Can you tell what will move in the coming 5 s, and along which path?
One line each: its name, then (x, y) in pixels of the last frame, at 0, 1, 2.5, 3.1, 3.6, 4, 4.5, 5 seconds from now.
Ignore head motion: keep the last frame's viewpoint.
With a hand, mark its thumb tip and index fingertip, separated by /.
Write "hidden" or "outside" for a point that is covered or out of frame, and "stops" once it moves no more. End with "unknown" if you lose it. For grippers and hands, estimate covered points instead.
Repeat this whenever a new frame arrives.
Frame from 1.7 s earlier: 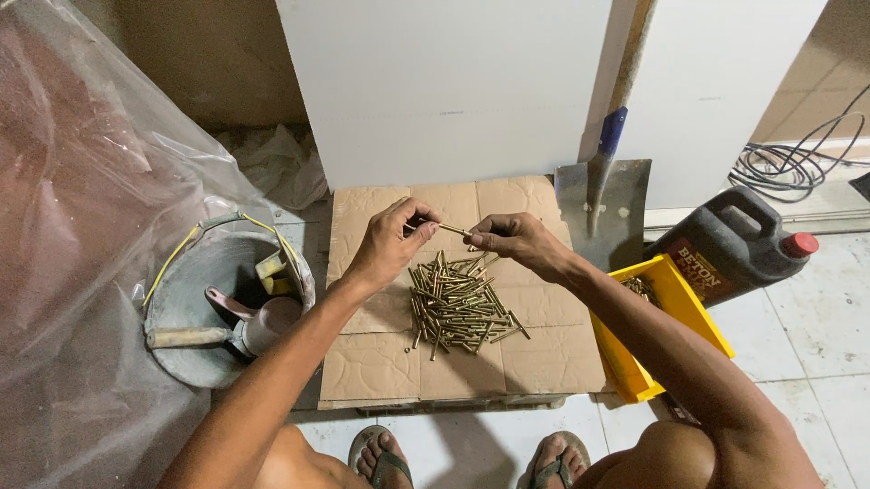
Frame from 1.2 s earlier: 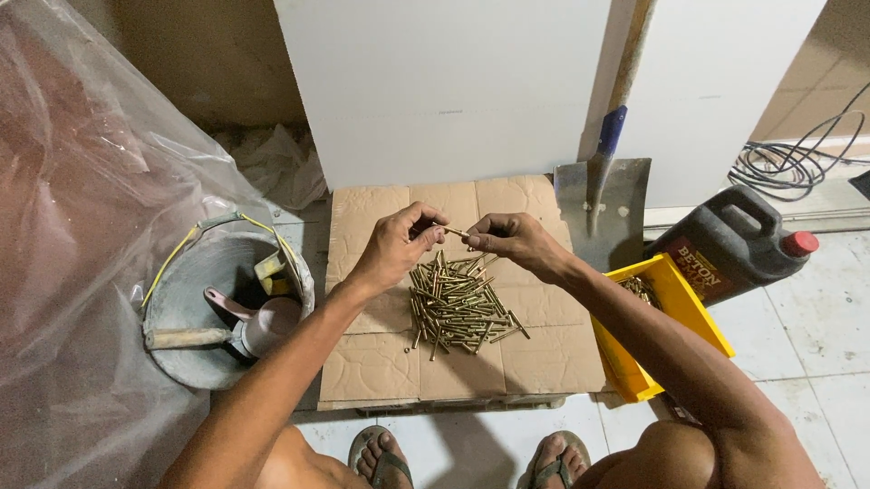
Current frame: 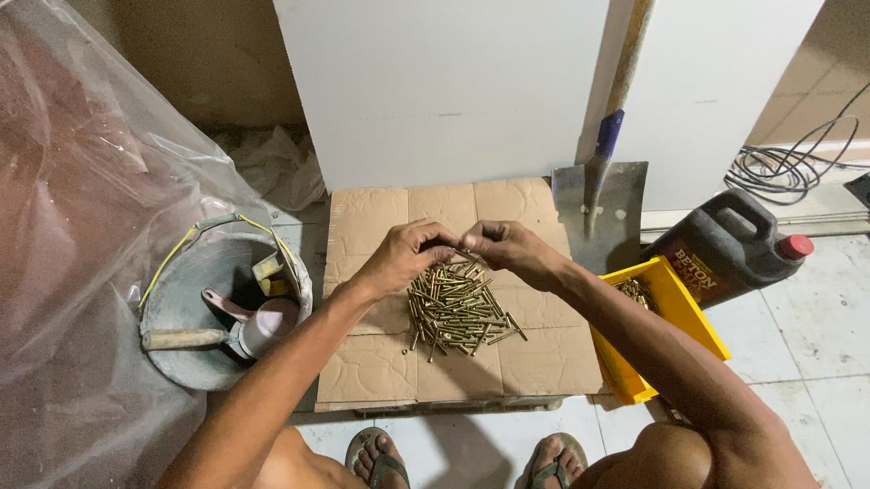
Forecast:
brass anchor bolt: (462, 253) (459, 221) (462, 235) (470, 239) (466, 242) (450, 226) hidden hidden
left hand: (454, 251)/(457, 247) (437, 221)/(435, 219) (458, 232)/(467, 232) (468, 236)/(473, 235) (470, 222)/(468, 223) (456, 213)/(454, 213) (459, 217)/(459, 216) (457, 223)/(459, 222)
right hand: (460, 240)/(464, 249) (488, 213)/(485, 213) (494, 206)/(490, 172) (479, 217)/(470, 181) (471, 219)/(464, 167) (483, 214)/(476, 194) (469, 305)/(459, 301) (475, 307)/(469, 309)

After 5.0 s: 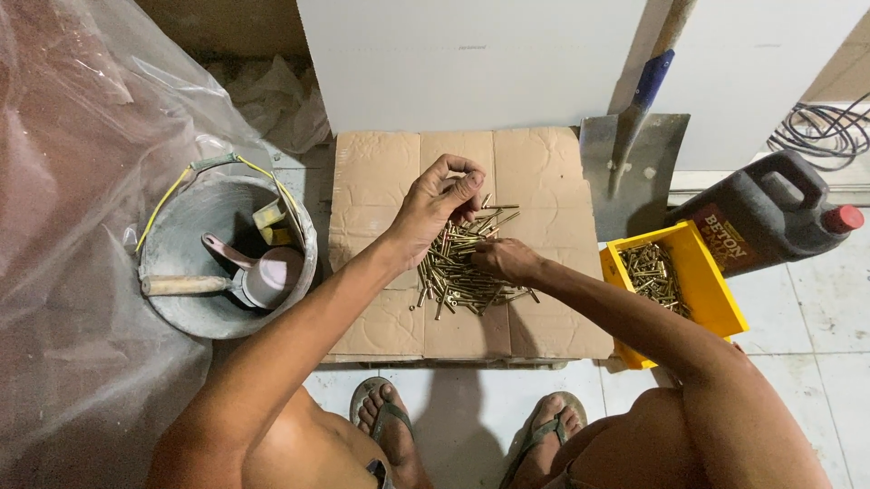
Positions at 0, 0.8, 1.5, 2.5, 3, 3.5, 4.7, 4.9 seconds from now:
left hand: (480, 174)/(481, 172) (477, 178)/(477, 174) (482, 180)/(484, 178) (481, 182)/(486, 176) (483, 185)/(490, 181) (482, 192)/(488, 188) (482, 189)/(489, 185) (483, 198)/(488, 197)
right hand: (486, 264)/(480, 265) (475, 261)/(472, 257) (485, 187)/(486, 174) (498, 181)/(492, 173) (504, 178)/(501, 170) (507, 186)/(508, 180) (510, 188)/(507, 174) (503, 191)/(512, 200)

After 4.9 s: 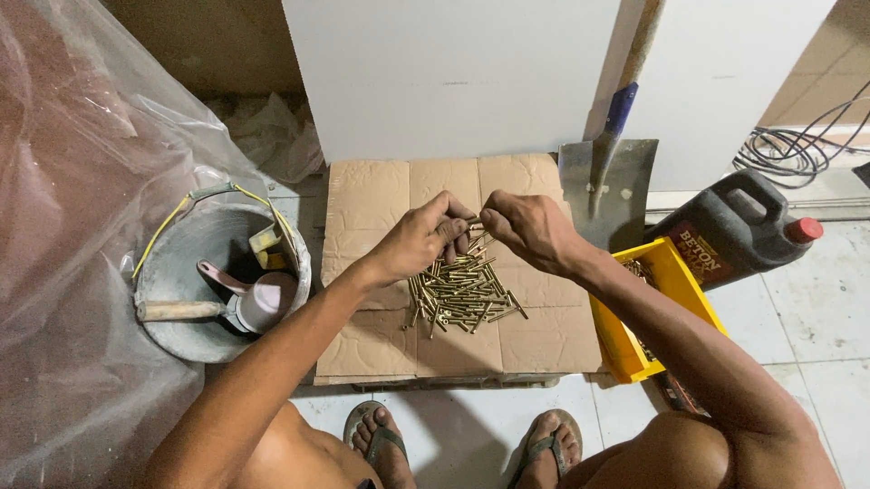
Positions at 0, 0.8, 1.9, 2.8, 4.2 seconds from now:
left hand: (466, 222)/(471, 221) (457, 205)/(459, 217) (455, 224)/(453, 227) (447, 222)/(455, 222) (452, 233)/(448, 227)
right hand: (484, 215)/(493, 223) (485, 211)/(485, 206) (482, 217)/(491, 246) (482, 219)/(495, 235) (426, 266)/(438, 247)

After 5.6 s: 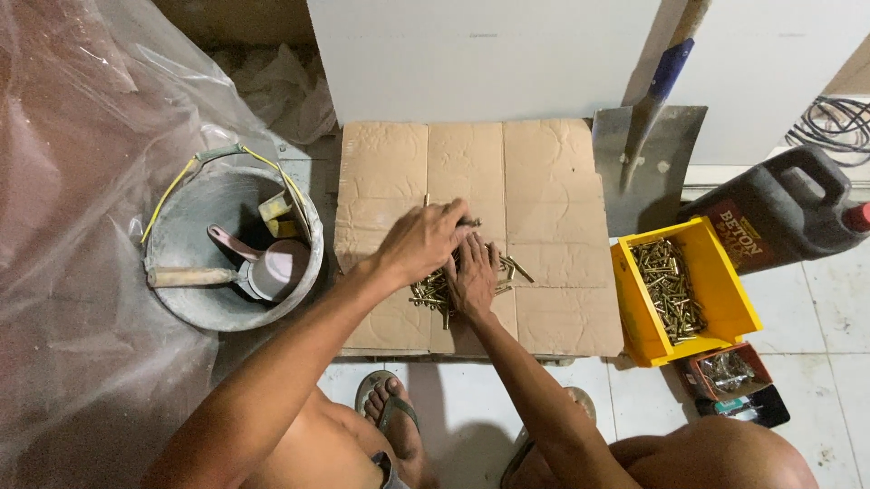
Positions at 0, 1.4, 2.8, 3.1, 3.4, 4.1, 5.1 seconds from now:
brass anchor bolt: (468, 223) hidden hidden hidden hidden hidden (502, 198)
pile of brass bolts and sleeves: (455, 281) (426, 266) (424, 264) (421, 273) (420, 269) (420, 281) (432, 281)
left hand: (466, 231)/(463, 227) (406, 259)/(401, 255) (407, 261)/(404, 259) (397, 257)/(394, 257) (392, 251)/(389, 252) (387, 251)/(383, 250) (501, 194)/(501, 180)
right hand: (444, 256)/(458, 235) (413, 232)/(417, 216) (419, 208)/(418, 189) (404, 238)/(396, 219) (441, 230)/(448, 208) (390, 247)/(397, 213) (525, 230)/(529, 222)

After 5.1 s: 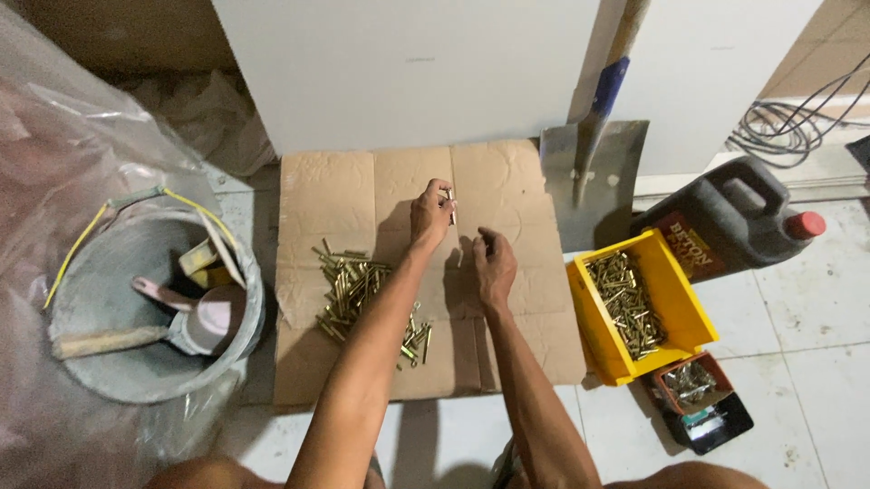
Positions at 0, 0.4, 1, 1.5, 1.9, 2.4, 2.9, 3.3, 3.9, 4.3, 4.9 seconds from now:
brass anchor bolt: (451, 209) (467, 194) (468, 208) (477, 223) (464, 223) (458, 215) stops
thin brass bolt: hidden hidden hidden hidden hidden hidden hidden hidden (402, 252) (419, 237) (396, 224)
left hand: (451, 205)/(450, 190) (461, 205)/(464, 198) (458, 216)/(458, 204) (478, 233)/(474, 223) (456, 233)/(458, 218) (454, 246)/(459, 234) (410, 245)/(416, 237) (371, 267)/(373, 261) (386, 265)/(390, 256) (406, 259)/(407, 247) (375, 216)/(370, 207)
right hand: (478, 239)/(482, 230) (474, 262)/(477, 247) (489, 249)/(497, 236) (493, 249)/(501, 233) (490, 251)/(496, 232) (488, 256)/(490, 232) (430, 280)/(425, 260) (410, 272)/(411, 260) (413, 262)/(409, 246) (426, 231)/(426, 221) (412, 232)/(415, 222)

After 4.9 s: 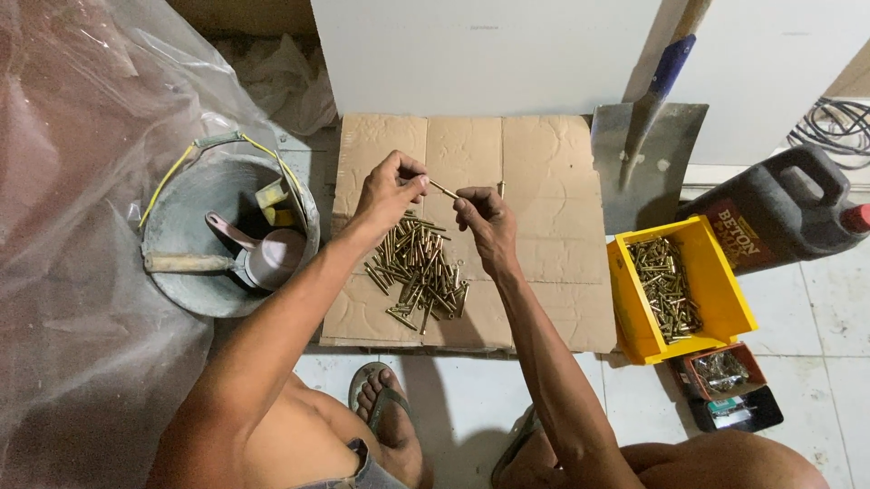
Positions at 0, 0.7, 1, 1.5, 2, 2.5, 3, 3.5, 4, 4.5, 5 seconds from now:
thin brass bolt: (444, 192) (449, 169) (440, 163) (443, 157) (443, 160) (442, 157) (438, 157) (438, 163) (454, 184) (466, 188) (462, 190)
left hand: (425, 181)/(422, 172) (435, 177)/(433, 174) (443, 166)/(440, 165) (438, 166)/(436, 166) (440, 172)/(439, 167) (439, 172)/(442, 165) (435, 168)/(437, 163) (435, 170)/(440, 172) (450, 190)/(454, 191) (461, 204)/(466, 201) (458, 208)/(463, 202)
right hand: (459, 200)/(462, 192) (459, 189)/(459, 183) (448, 204)/(449, 196) (445, 253)/(449, 245) (421, 262)/(410, 257) (439, 247)/(434, 244) (437, 255)/(436, 246) (426, 252)/(426, 248) (480, 182)/(483, 167) (494, 169)/(495, 156) (499, 167)/(499, 163)

